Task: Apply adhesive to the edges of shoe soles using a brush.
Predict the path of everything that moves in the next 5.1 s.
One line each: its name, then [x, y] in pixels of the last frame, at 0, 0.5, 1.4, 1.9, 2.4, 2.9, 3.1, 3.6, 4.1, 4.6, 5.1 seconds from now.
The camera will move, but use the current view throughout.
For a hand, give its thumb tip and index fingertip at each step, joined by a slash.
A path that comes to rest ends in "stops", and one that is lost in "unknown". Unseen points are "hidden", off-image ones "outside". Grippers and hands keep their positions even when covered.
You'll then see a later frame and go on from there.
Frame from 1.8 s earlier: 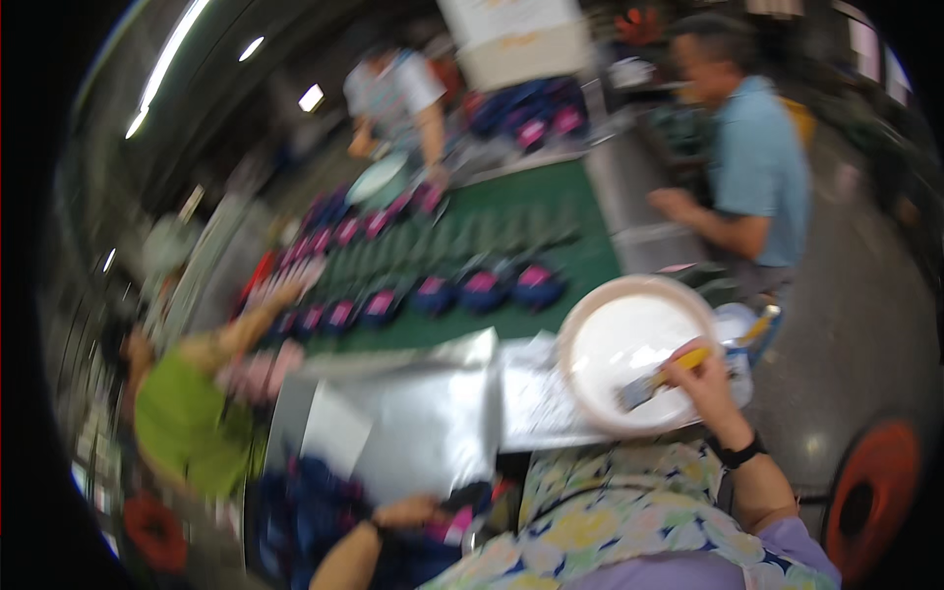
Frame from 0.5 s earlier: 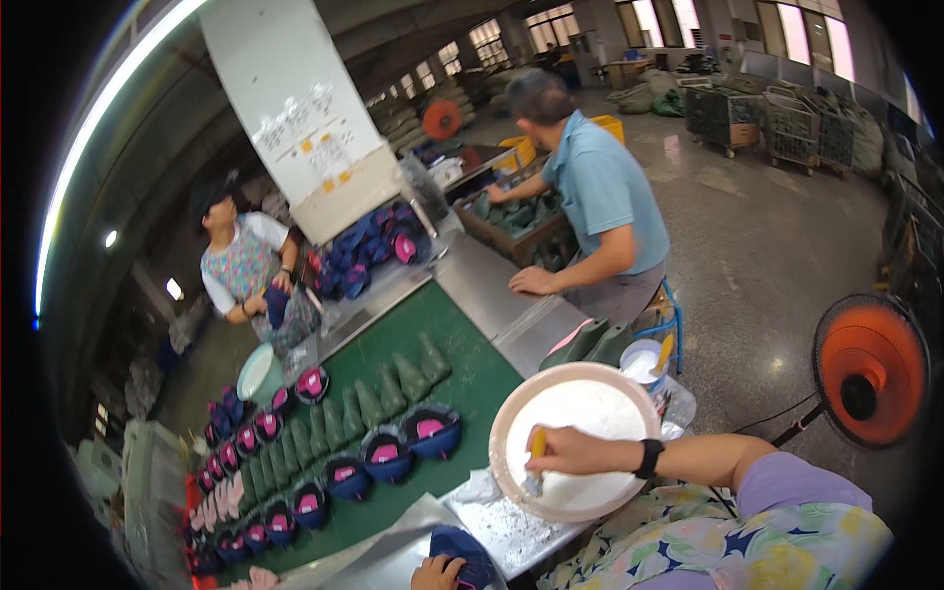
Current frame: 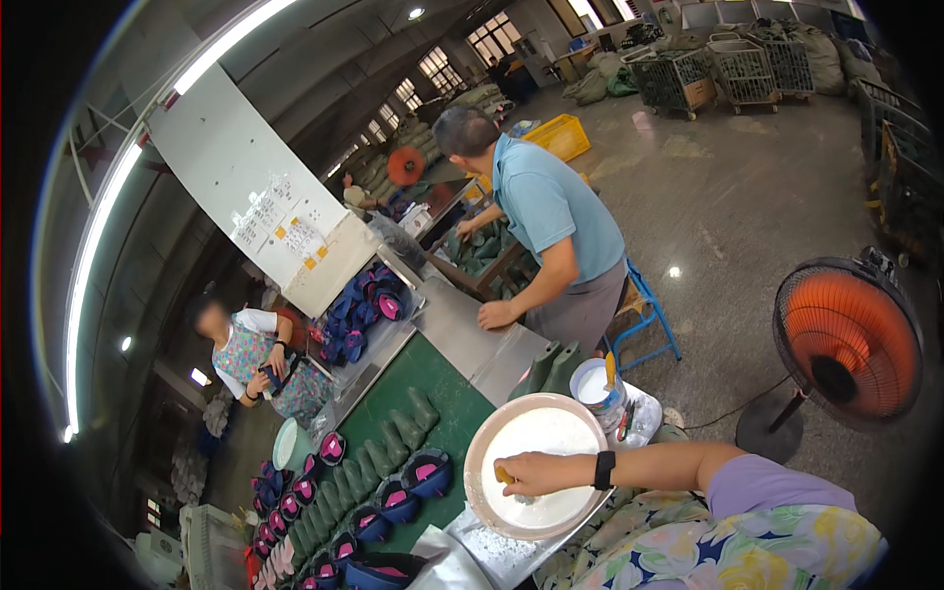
yellow-handled glue brush: [504, 475] [501, 466] [512, 449] [524, 444] [516, 459] [492, 422] [485, 422] [494, 435] [495, 426] [472, 455] [478, 451]
navy shoe upper with pink lining: [383, 571] [400, 566] [376, 535] [381, 530] [407, 505] [448, 496] [453, 484] [453, 465] [439, 480] [477, 501] [469, 499]
left hand: outside/[388, 578] [405, 589]/[398, 582] [386, 555]/[383, 542] [378, 547]/[378, 534] [388, 519]/[393, 509] [424, 508]/[423, 489] [421, 494]/[425, 480] [436, 488]/[424, 469] [403, 491]/[407, 480] [464, 496]/[481, 487] [440, 501]/[450, 487]
right hand: [508, 496]/[508, 479] [509, 486]/[503, 471] [517, 469]/[516, 454] [523, 454]/[518, 440] [515, 466]/[518, 454] [493, 429]/[494, 416] [481, 435]/[483, 421] [482, 433]/[501, 426] [489, 427]/[497, 418] [471, 467]/[471, 454] [476, 462]/[476, 448]

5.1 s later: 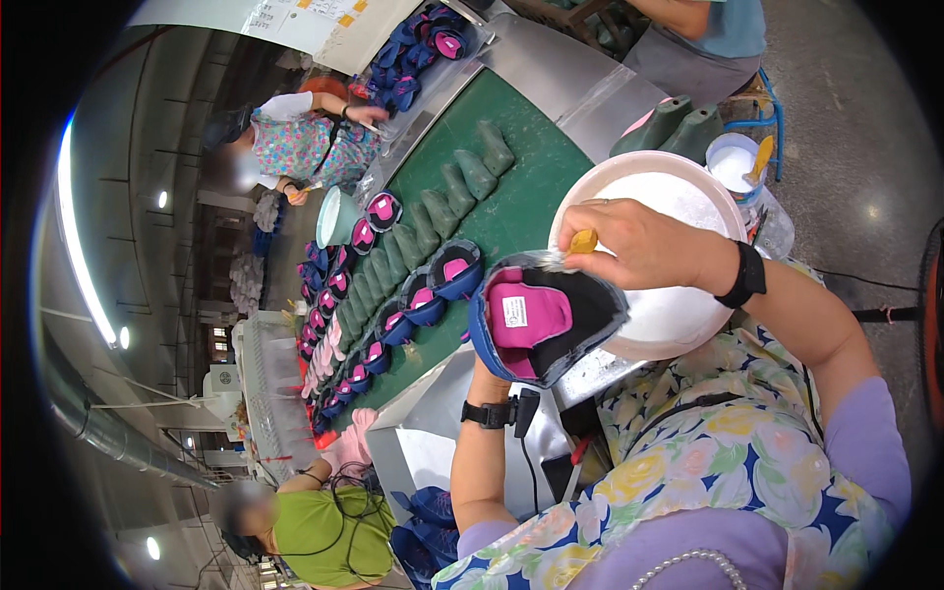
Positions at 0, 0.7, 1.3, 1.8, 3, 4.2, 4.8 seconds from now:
yellow-handled glue brush: [575, 248] [687, 234] [687, 233] [650, 271] [626, 301] [606, 247] [574, 286]
navy shoe upper with pink lining: [543, 319] [466, 252] [458, 264] stops
navy shoe upper with pink lining: hidden hidden hidden hidden [421, 430] [522, 277] [551, 343]
left hand: [497, 303]/[512, 280] [477, 269]/[464, 256] [428, 354]/[399, 343] [443, 484]/[427, 488] [423, 457]/[405, 432] [510, 302]/[462, 278] [546, 316]/[559, 296]
right hand: [570, 268]/[572, 243] [693, 231]/[691, 215] [690, 222]/[688, 217] [649, 256]/[649, 251] [627, 316]/[626, 302] [590, 240]/[609, 234] [580, 308]/[578, 288]

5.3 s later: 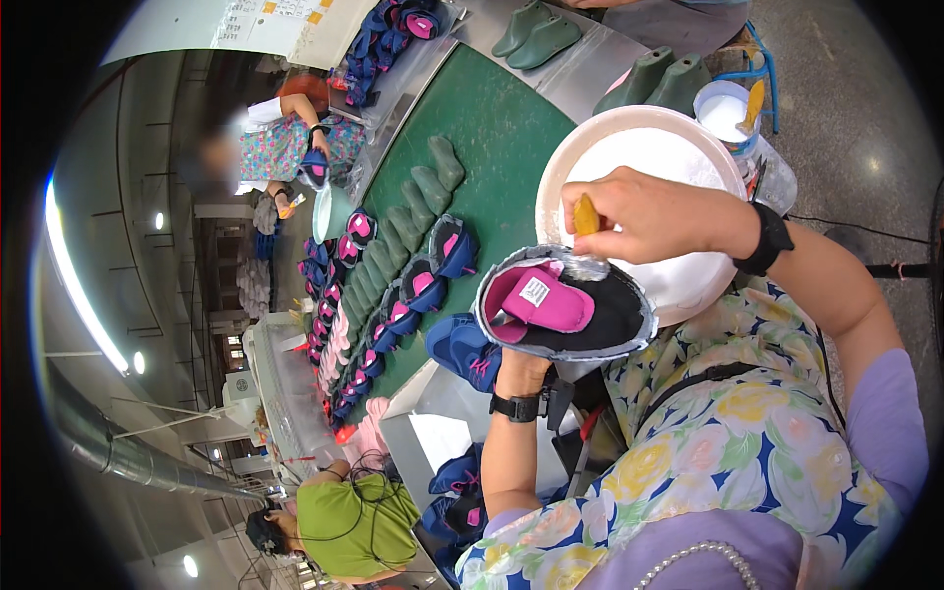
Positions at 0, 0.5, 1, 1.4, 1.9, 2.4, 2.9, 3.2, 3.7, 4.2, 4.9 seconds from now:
yellow-handled glue brush: [586, 233] [599, 243] [625, 218] [685, 214] [693, 204] [606, 272] [577, 182] [587, 182] [599, 206] [547, 273] [580, 250]
navy shoe upper with pink lining: [563, 304] [546, 327] [454, 304] [452, 234] stops
navy shoe upper with pink lining: [447, 358] [447, 358] [447, 358] [447, 358] [447, 358] [460, 360] [507, 311] [509, 268] [487, 271] [574, 319] [599, 334]
left hand: [533, 296]/[540, 274] [500, 326]/[481, 303] [458, 317]/[441, 298] [462, 255]/[451, 237] [431, 260]/[426, 238] [484, 369]/[488, 348] [483, 316]/[475, 286] [492, 284]/[458, 262] [450, 285]/[433, 268] [550, 289]/[581, 274] [555, 293]/[586, 278]
right hand: [580, 245]/[582, 228] [593, 261]/[593, 239] [622, 221]/[629, 202] [687, 209]/[690, 195] [696, 189]/[698, 180] [611, 287]/[608, 274] [573, 192]/[573, 167] [567, 195]/[593, 170] [586, 214]/[598, 192] [555, 300]/[554, 279] [579, 261]/[584, 250]

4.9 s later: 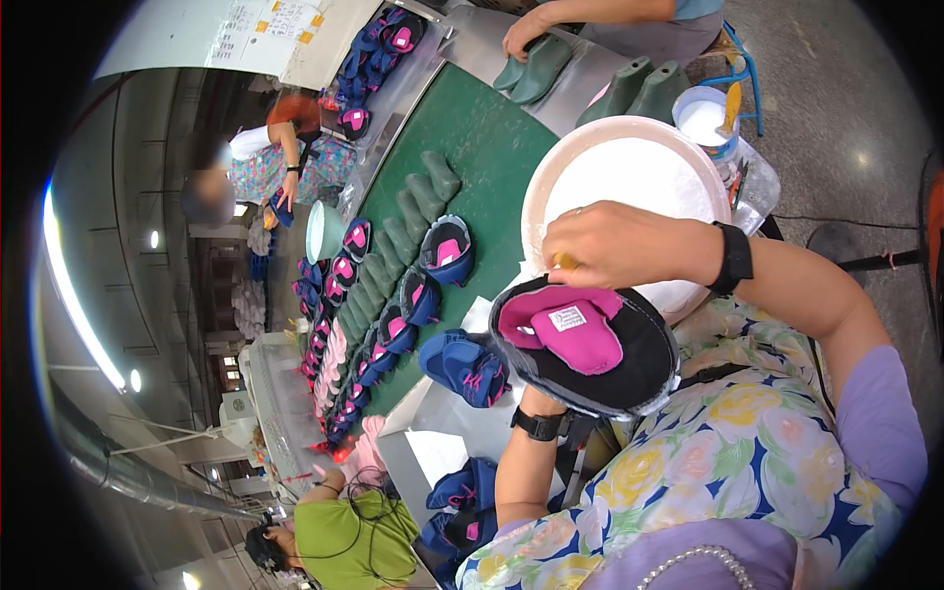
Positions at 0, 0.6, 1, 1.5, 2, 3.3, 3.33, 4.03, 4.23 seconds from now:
yellow-handled glue brush: [562, 263] [571, 279] [613, 234] [604, 228] [593, 318] [604, 259] [599, 268] [607, 191] [571, 181]
navy shoe upper with pink lining: [584, 344] [565, 320] [570, 325] [564, 333] [519, 312] [457, 243] stops
navy shoe upper with pink lining: [466, 366] [466, 366] [466, 366] [466, 366] [466, 366] [474, 358] [472, 357] [482, 356] [516, 320]
left hand: [542, 306]/[572, 291] [549, 300]/[583, 288] [518, 314]/[543, 289] [519, 341]/[504, 307] [504, 328]/[473, 305] [497, 377]/[500, 358] [496, 375]/[497, 357] [443, 345]/[444, 323] [469, 311]/[471, 289]
right hand: [561, 274]/[566, 263] [570, 299]/[569, 284] [609, 267]/[618, 254] [596, 240]/[601, 228] [596, 330]/[595, 321] [614, 259]/[611, 244] [612, 267]/[607, 252] [605, 202]/[607, 185] [570, 197]/[569, 177]

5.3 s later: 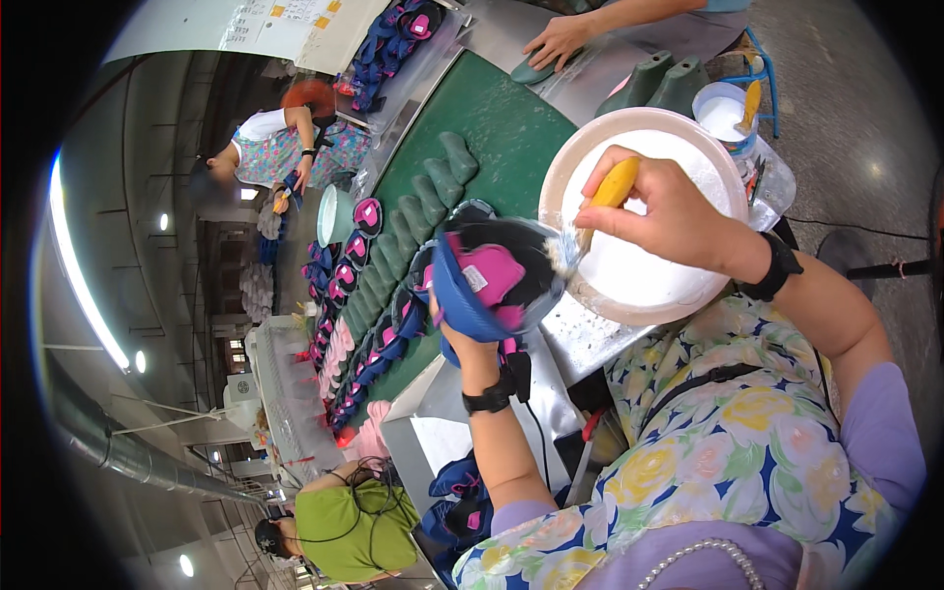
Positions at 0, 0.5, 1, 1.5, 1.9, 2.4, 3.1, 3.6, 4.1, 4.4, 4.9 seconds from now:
yellow-handled glue brush: [596, 211] [546, 288] [596, 216] [593, 233] [617, 238] [641, 220] [666, 203] [630, 232] [560, 189] [586, 196] [592, 236]
navy shoe upper with pink lining: [497, 280] [578, 327] [558, 308] [559, 323] [504, 317] [455, 267] [456, 242] stops
navy shoe upper with pink lining: [460, 348] [460, 348] [460, 348] [460, 348] [460, 348] [460, 348] [460, 348] [459, 347] [528, 313] [498, 280] [486, 284]
left hand: [470, 282]/[439, 267] [546, 298]/[560, 271] [529, 310]/[529, 281] [525, 317]/[502, 289] [504, 310]/[475, 290] [461, 284]/[451, 272] [436, 331]/[430, 325] [457, 344]/[441, 334] [473, 298]/[466, 269] [477, 278]/[463, 254] [463, 285]/[435, 269]
right hand: [584, 224]/[593, 203] [561, 307]/[552, 296] [584, 237]/[593, 218] [600, 262]/[598, 243] [615, 256]/[615, 241] [648, 221]/[646, 208] [664, 200]/[665, 189] [625, 247]/[624, 229] [557, 204]/[560, 183] [569, 206]/[592, 186] [578, 239]/[591, 223]

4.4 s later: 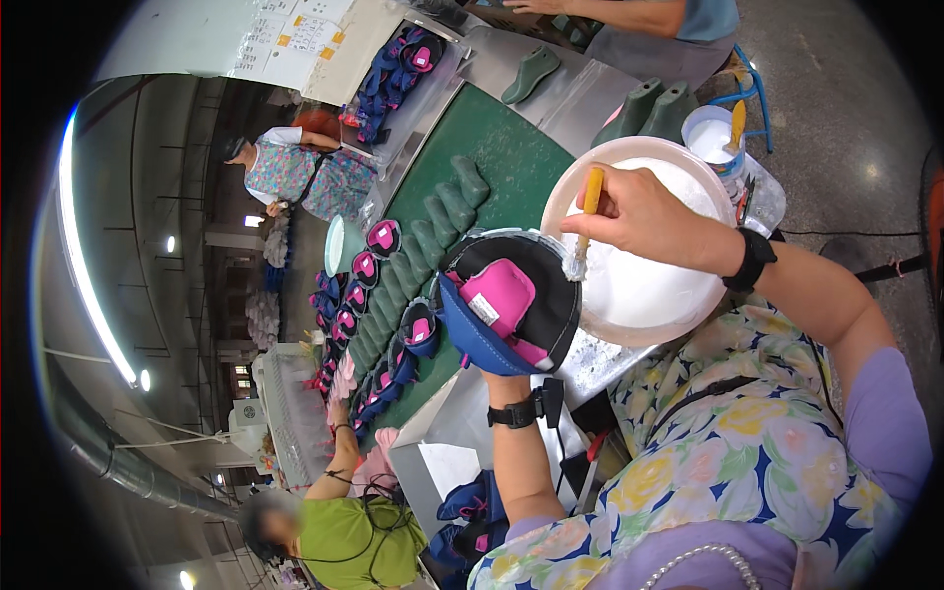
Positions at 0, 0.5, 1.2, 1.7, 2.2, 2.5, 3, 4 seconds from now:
yellow-handled glue brush: [586, 221] [592, 258] [561, 339] [595, 321] [575, 266] [592, 238] [577, 255] [680, 228]
navy shoe upper with pink lining: [506, 302] [495, 306] [579, 371] [573, 346] [569, 339] [578, 339] [564, 339] [485, 292]
left hand: [486, 302]/[472, 280] [473, 309]/[446, 293] [588, 327]/[583, 297] [602, 317]/[603, 290] [542, 319]/[556, 293] [530, 322]/[539, 296] [513, 328]/[516, 306] [478, 302]/[477, 296]
right hand: [570, 231]/[591, 212] [579, 261]/[591, 246] [587, 349]/[570, 342] [601, 316]/[590, 311] [583, 287]/[582, 272] [591, 267]/[591, 252] [583, 274]/[581, 254] [683, 219]/[684, 207]

